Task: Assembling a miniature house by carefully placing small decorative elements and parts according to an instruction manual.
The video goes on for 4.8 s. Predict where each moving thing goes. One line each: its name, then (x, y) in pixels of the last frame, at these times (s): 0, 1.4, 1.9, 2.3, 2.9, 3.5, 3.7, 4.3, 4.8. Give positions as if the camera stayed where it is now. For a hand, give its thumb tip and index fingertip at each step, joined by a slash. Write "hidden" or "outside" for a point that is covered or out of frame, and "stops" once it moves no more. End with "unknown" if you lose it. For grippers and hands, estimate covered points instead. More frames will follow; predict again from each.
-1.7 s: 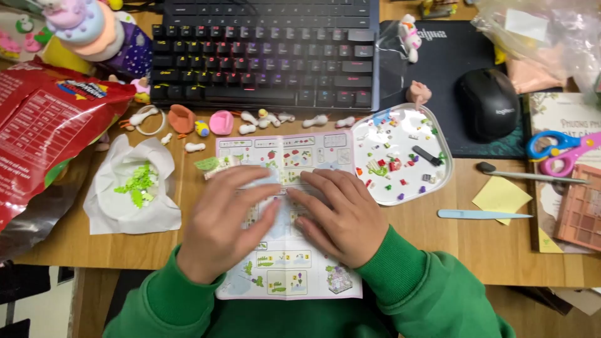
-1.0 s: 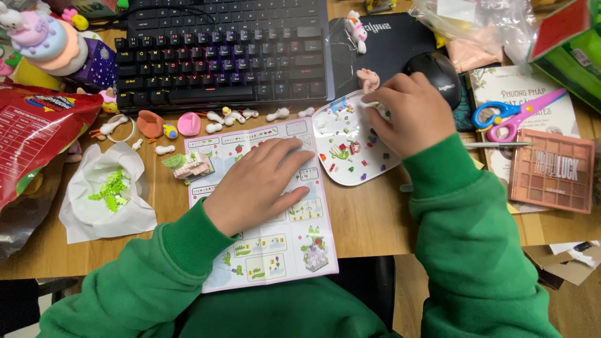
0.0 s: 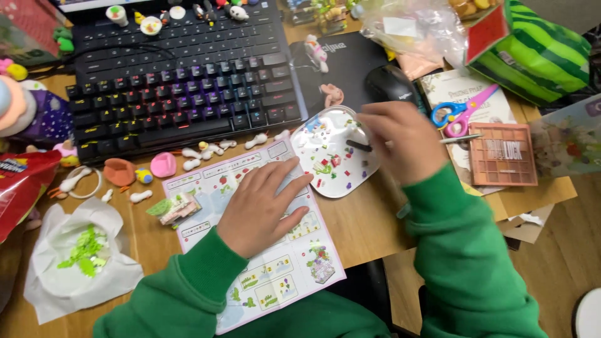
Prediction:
light blue tweezers: (405, 210) (342, 113) (339, 113) (341, 113) (340, 109) stops
right hand: (370, 130)/(357, 123) (338, 120)/(344, 113) (336, 122)/(341, 115) (337, 121)/(344, 116) (336, 119)/(345, 110) (347, 118)/(346, 117) (348, 115)/(343, 115) (344, 111)/(339, 112) (343, 110)/(339, 109)

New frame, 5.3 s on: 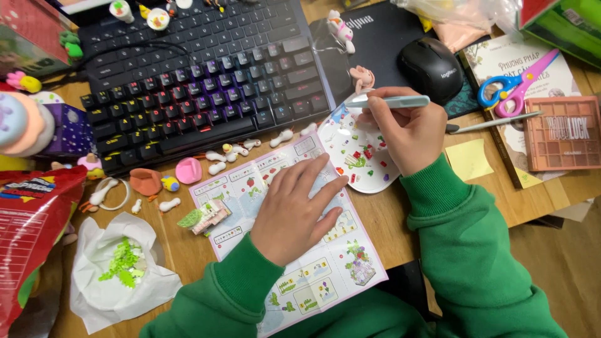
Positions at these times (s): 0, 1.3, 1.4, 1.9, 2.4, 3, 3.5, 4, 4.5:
light blue tweezers: (387, 101) (381, 176) (351, 201) (307, 221) (330, 219) (385, 225) (400, 162) (368, 138) (363, 134)
left hand: (338, 207)/(342, 180) (332, 249)/(334, 212) (317, 268)/(312, 230) (278, 262)/(274, 240) (270, 265)/(269, 251) (228, 282)/(222, 271) (206, 278)/(204, 275) (235, 245)/(236, 243) (232, 254)/(233, 251)
right hand: (374, 98)/(370, 99) (358, 179)/(357, 170) (332, 206)/(328, 197) (296, 228)/(290, 219) (316, 224)/(312, 215) (371, 229)/(368, 220) (383, 162)/(380, 154) (355, 152)/(353, 136) (348, 148)/(352, 134)

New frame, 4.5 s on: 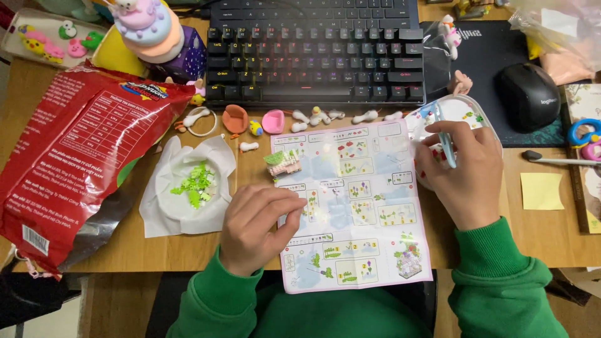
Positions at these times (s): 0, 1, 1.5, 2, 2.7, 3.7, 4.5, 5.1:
light blue tweezers: (444, 136) (351, 176) (348, 170) (347, 170) (473, 190) (525, 202) stops
tissue-lined bowl of green bricks: (191, 185) (191, 185) (191, 185) (194, 194) (195, 198) (310, 275) (333, 282) (337, 287)
left hand: (299, 205)/(301, 202) (305, 207)/(307, 203) (265, 212)/(265, 214) (230, 209)/(153, 189) (220, 219)/(160, 202) (317, 316)/(285, 262) (329, 326)/(318, 265) (331, 332)/(323, 271)
right hand: (422, 147)/(433, 134) (366, 189)/(357, 181) (365, 183)/(357, 176) (358, 188)/(357, 179) (471, 209)/(472, 193) (484, 247)/(509, 216) (349, 328)/(332, 308) (337, 321)/(324, 307)

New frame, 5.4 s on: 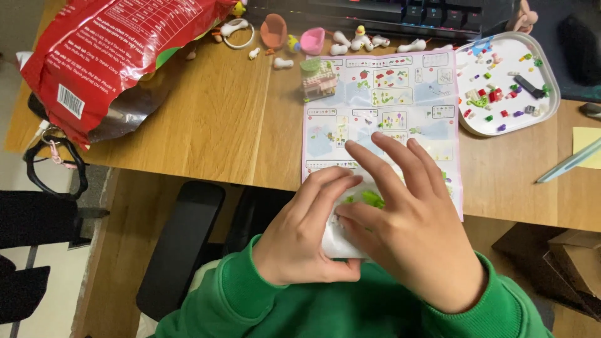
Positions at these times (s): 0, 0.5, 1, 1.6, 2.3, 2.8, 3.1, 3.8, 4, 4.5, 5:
tissue-lined bowl of green bricks: (355, 211) (351, 210) (291, 143) (306, 135) (307, 139) (321, 148) (342, 143) (361, 138) stops
left hand: (353, 255)/(356, 179) (346, 251)/(345, 175) (296, 180)/(266, 117) (304, 176)/(283, 117) (304, 182)/(286, 120) (313, 190)/(304, 124) (334, 190)/(331, 119) (363, 181)/(360, 113) (359, 182)/(361, 114) (364, 184)/(356, 116) (362, 188)/(355, 117)
right hand: (339, 213)/(354, 213) (340, 206)/(356, 199) (412, 130)/(417, 124) (393, 121)/(401, 114) (387, 134)/(400, 126) (410, 132)/(409, 125) (390, 164)/(376, 155) (375, 158)/(365, 145) (379, 156)/(366, 125) (383, 160)/(368, 137) (402, 149)/(369, 139)

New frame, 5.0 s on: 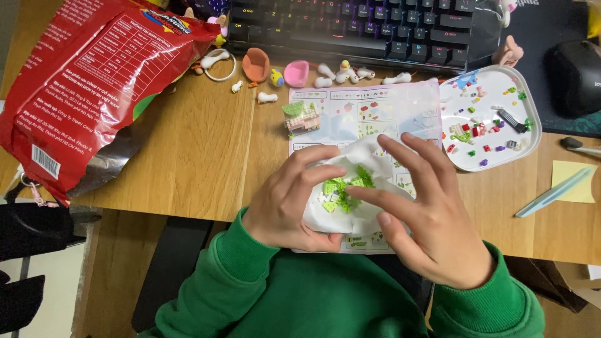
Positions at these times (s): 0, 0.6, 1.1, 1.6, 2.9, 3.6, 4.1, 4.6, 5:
tissue-lined bowl of green bricks: (345, 193) (343, 193) (344, 193) (343, 202) (340, 203) (286, 198) (283, 199) (298, 199) (326, 192)
tiny cream brick: hidden hidden hidden hidden (354, 207) (419, 171) (381, 156) hidden hidden
left hand: (347, 231)/(340, 169) (343, 226)/(338, 168) (346, 228)/(339, 169) (342, 236)/(341, 177) (335, 241)/(335, 181) (288, 230)/(265, 177) (287, 232)/(262, 180) (299, 235)/(280, 181) (324, 227)/(311, 171)
right hand: (384, 213)/(353, 192) (400, 201)/(369, 193) (398, 206)/(363, 192) (355, 211)/(367, 206) (354, 207)/(367, 200) (430, 172)/(416, 175) (386, 161)/(391, 153) (449, 154)/(448, 143) (528, 150)/(526, 140)

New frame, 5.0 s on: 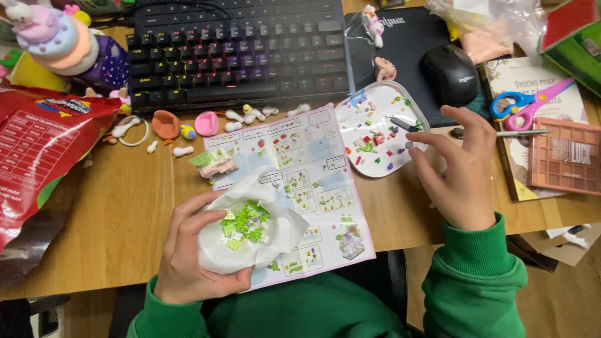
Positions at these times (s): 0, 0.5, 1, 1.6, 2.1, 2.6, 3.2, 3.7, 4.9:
tissue-lined bowl of green bricks: (244, 226) (264, 201) (266, 196) (270, 203) (268, 207) (267, 209) (266, 210) (262, 222) (185, 231)
left hand: (252, 260)/(220, 212) (267, 236)/(242, 185) (272, 231)/(245, 182) (271, 237)/(250, 189) (275, 240)/(251, 192) (276, 245)/(255, 193) (274, 246)/(254, 193) (272, 256)/(253, 202) (199, 257)/(152, 223)
right hand: (415, 146)/(411, 138) (424, 139)/(419, 128) (436, 135)/(422, 120) (435, 154)/(408, 148) (306, 224)/(285, 214) (285, 212)/(284, 204) (280, 206)/(281, 205) (262, 215)/(283, 215) (300, 181)/(301, 176)

